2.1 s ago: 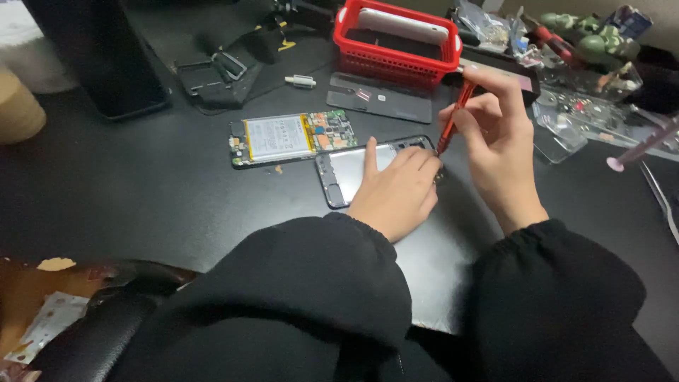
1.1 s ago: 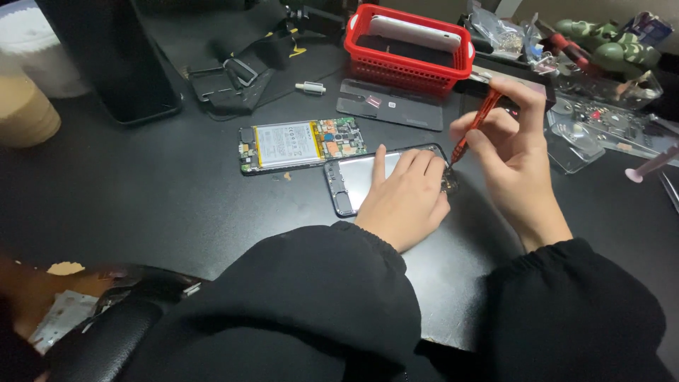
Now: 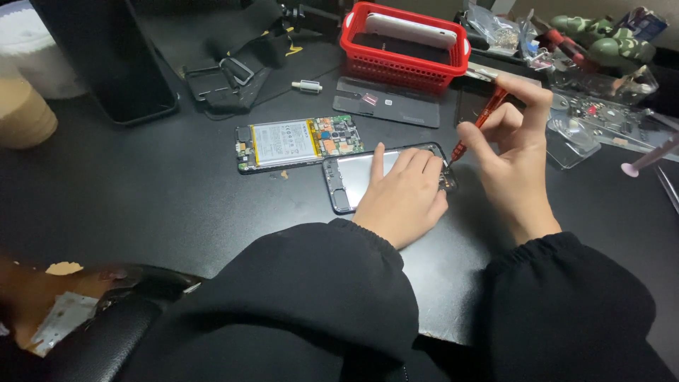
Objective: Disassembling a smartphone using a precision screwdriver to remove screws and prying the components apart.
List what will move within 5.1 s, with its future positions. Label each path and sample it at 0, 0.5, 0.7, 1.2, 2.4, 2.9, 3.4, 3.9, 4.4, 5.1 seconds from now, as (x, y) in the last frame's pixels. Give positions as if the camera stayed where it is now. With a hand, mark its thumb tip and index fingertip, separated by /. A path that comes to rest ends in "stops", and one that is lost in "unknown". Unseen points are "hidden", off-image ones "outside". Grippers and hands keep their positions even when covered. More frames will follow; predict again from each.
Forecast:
red precision screwdriver: (477, 125) (605, 122) (558, 112) (522, 109) (527, 106) (520, 105) (520, 105) (522, 104) (540, 91) (526, 84)
black phone back housing frame: (387, 177) (391, 179) (406, 182) (437, 174) (432, 159) stops
left hand: (439, 190)/(438, 172) (439, 194)/(437, 184) (450, 208)/(448, 197) (473, 201)/(485, 190) (478, 127)/(477, 98) (484, 113)/(484, 107) (486, 114)/(480, 111) (486, 115)/(481, 111) (472, 113)/(466, 116) (464, 120)/(460, 126)
right hand: (461, 126)/(499, 85) (610, 124)/(668, 115) (557, 110)/(606, 99) (532, 106)/(564, 95) (541, 101)/(556, 103) (531, 96)/(544, 102) (532, 96)/(548, 102) (533, 96)/(552, 98) (551, 78)/(596, 71) (517, 78)/(570, 57)

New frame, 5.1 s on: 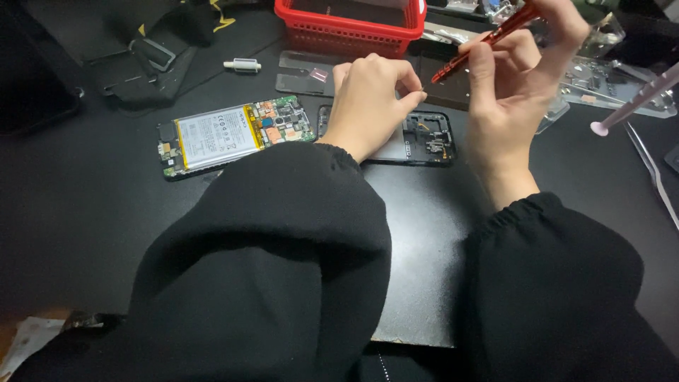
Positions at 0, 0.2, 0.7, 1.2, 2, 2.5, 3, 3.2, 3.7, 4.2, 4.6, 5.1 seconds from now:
red precision screwdriver: (485, 44) (477, 41) (483, 53) (539, 84) (491, 84) (488, 83) (480, 86) (472, 89) (464, 86) (466, 83) (471, 89) (470, 84)
left hand: (423, 92)/(419, 98) (421, 94)/(417, 101) (424, 100)/(423, 109) (428, 174)/(425, 104) (434, 166)/(419, 116) (434, 166)/(419, 114) (434, 166)/(419, 115) (434, 168)/(419, 116) (435, 167)/(422, 114) stops
right hand: (474, 37)/(533, 5) (456, 49)/outside (461, 59)/(533, 7) (528, 86)/(603, 43) (474, 95)/(529, 43) (472, 93)/(527, 41) (469, 97)/(517, 42) (463, 97)/(503, 44) (439, 94)/(491, 41) (464, 85)/(495, 39) (449, 84)/(505, 45) (466, 85)/(502, 38)

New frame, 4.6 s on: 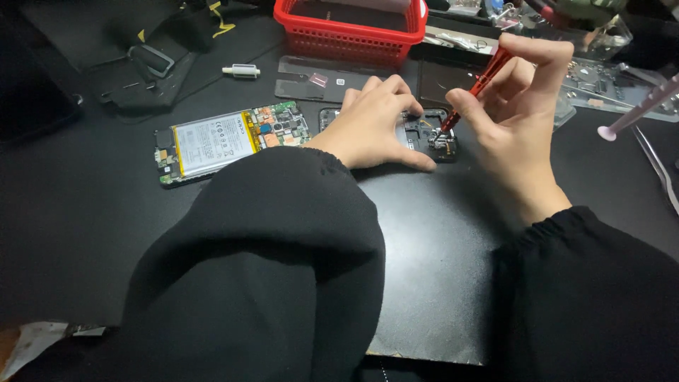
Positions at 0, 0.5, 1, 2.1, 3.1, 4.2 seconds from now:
right hand: (449, 88)/(507, 48) (466, 90)/(504, 41) (450, 90)/(507, 46) (452, 89)/(497, 50) (455, 88)/(495, 42) (466, 84)/(501, 39)

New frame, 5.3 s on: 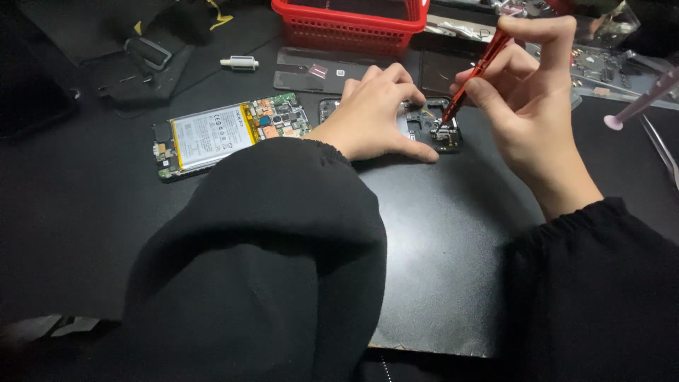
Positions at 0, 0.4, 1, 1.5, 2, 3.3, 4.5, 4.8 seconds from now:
right hand: (465, 78)/(508, 35) (460, 78)/(508, 35) (469, 80)/(502, 36) (461, 78)/(507, 34) (458, 75)/(515, 35) (465, 70)/(507, 32) (472, 64)/(507, 35) (467, 67)/(505, 36)

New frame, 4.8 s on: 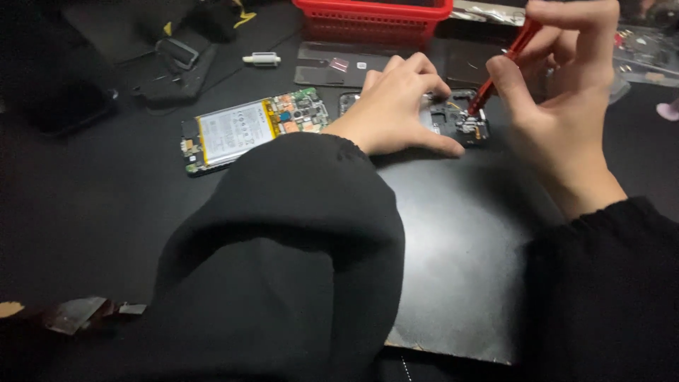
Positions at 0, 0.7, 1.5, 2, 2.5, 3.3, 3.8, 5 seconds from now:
red precision screwdriver: (502, 68) (476, 79) (478, 89) (491, 86) (479, 79) (495, 77) (544, 35) (562, 35)
black phone back housing frame: (414, 119) (413, 120) (413, 120) (414, 119) (415, 120) (416, 119) (417, 120) (419, 132)
left hand: (463, 157)/(450, 103) (465, 160)/(446, 105) (465, 162)/(446, 105) (466, 162)/(445, 108) (465, 161)/(447, 102) (467, 159)/(449, 100) (466, 152)/(449, 109) (470, 176)/(464, 95)
right hand: (496, 53)/(538, 17) (495, 62)/(510, 17) (497, 64)/(514, 67) (499, 59)/(520, 71) (498, 54)/(518, 17) (499, 56)/(544, 15) (566, 37)/(555, 21) (574, 42)/outside

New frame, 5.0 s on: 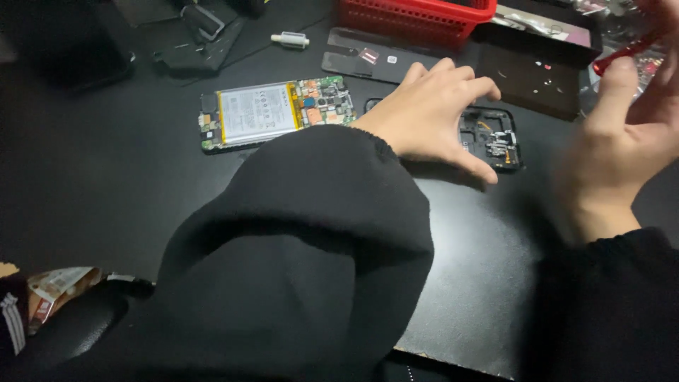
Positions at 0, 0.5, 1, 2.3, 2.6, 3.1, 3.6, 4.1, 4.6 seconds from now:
red precision screwdriver: (631, 50) outside (644, 154) hidden hidden hidden (595, 222) stops
black phone back housing frame: (445, 135) (436, 141) (436, 141) (436, 141) (436, 137) (492, 129) (442, 127) (363, 149) (356, 152)
phone body with exposed battery and circuit board: (277, 111) (277, 111) (277, 111) (277, 115) (277, 116) (311, 139) (353, 156) (356, 172) (352, 179)
left hand: (492, 186)/(496, 102) (439, 113)/(410, 133) (261, 130)/(237, 71) (288, 139)/(244, 72) (290, 141)/(247, 76) (323, 165)/(292, 95) (363, 177)/(302, 65) (330, 166)/(286, 82) (325, 178)/(297, 124)
right hand: (627, 60)/(663, 2) (634, 116)/(663, 65) (607, 175)/(581, 138) (489, 167)/(504, 88) (487, 173)/(495, 94) (521, 165)/(565, 109) (515, 121)/(514, 119) (455, 171)/(426, 147) (437, 177)/(415, 159)

